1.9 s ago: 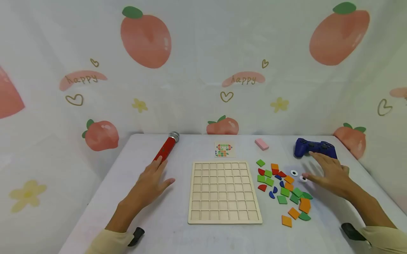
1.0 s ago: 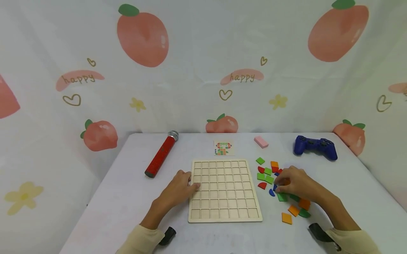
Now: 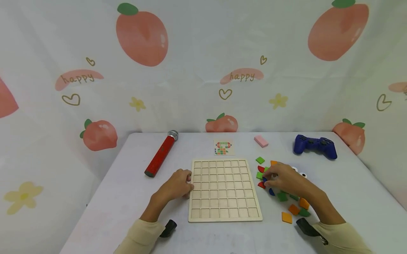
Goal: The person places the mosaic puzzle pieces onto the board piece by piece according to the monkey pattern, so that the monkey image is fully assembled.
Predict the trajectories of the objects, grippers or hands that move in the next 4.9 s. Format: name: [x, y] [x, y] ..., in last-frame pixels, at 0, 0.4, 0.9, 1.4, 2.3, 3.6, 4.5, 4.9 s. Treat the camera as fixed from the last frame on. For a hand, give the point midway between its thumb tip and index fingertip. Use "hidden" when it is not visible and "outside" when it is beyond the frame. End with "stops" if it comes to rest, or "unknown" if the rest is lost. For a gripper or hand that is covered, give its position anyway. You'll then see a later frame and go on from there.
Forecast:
blue semicircle piece: [265, 180] [252, 177] [245, 175] stops
orange square piece: [289, 177] [289, 177] [289, 177] [289, 177] [289, 177] [291, 175] [265, 173] [250, 175]
right hand: [262, 184] [248, 180] [242, 179] [241, 179] [281, 171] [291, 177] [264, 176] [247, 178]

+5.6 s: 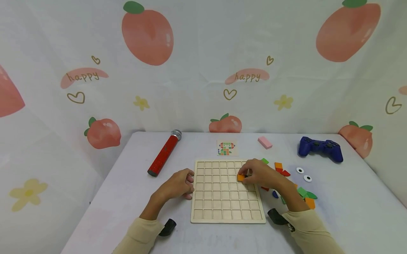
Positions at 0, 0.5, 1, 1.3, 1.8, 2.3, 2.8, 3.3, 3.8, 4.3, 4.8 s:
red quarter-circle piece: [264, 170] [264, 170] [264, 170] [264, 170] [265, 171] [264, 171] [264, 171] [265, 172] [262, 168] [249, 170] [240, 170]
right hand: [238, 180] [238, 180] [246, 175] [259, 171] [265, 171] [263, 173] [263, 172] [263, 174] [258, 172] [245, 174] [236, 173]

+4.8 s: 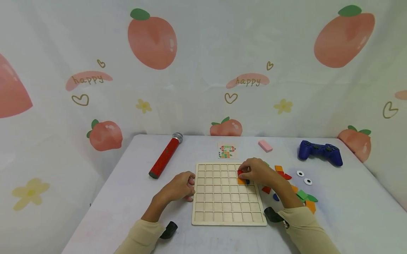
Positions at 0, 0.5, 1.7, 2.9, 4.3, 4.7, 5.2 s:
red quarter-circle piece: [267, 190] [267, 190] [266, 190] [268, 195] [246, 186] [242, 187] [242, 188]
right hand: [237, 175] [236, 175] [263, 190] [265, 199] [243, 189] [239, 191] [239, 190]

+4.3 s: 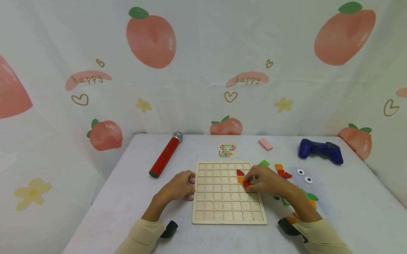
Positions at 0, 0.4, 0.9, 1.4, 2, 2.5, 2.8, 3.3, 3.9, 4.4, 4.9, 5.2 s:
green square piece: [302, 193] [302, 193] [302, 193] [302, 193] [302, 193] [302, 193] [302, 193] [302, 192] [298, 188] [297, 185] stops
right hand: [243, 188] [240, 190] [239, 189] [241, 188] [252, 183] [279, 181] [291, 184] [300, 190] [299, 190] [296, 186] stops

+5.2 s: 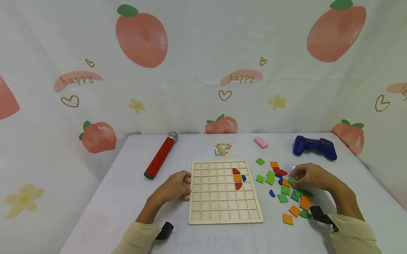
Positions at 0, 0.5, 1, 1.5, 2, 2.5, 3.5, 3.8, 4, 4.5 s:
green square piece: [292, 180] [292, 178] [286, 174] [261, 176] [244, 179] [234, 182] [231, 186] stops
right hand: [291, 183] [291, 181] [285, 177] [260, 178] [241, 182] [231, 186] [229, 188] [233, 184] [241, 180] [265, 170]

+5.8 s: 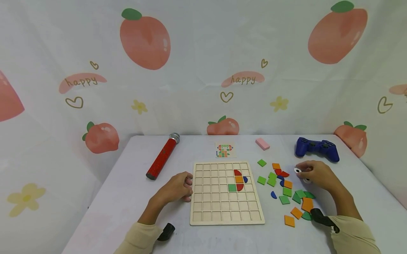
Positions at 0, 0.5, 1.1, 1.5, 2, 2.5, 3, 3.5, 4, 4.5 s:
round white eye piece: [298, 171] [297, 170] [291, 170] [273, 171] [247, 175] [233, 178] stops
right hand: [297, 172] [297, 172] [291, 172] [271, 173] [244, 178] [230, 180] [228, 181] [228, 181] [238, 175] [259, 171]

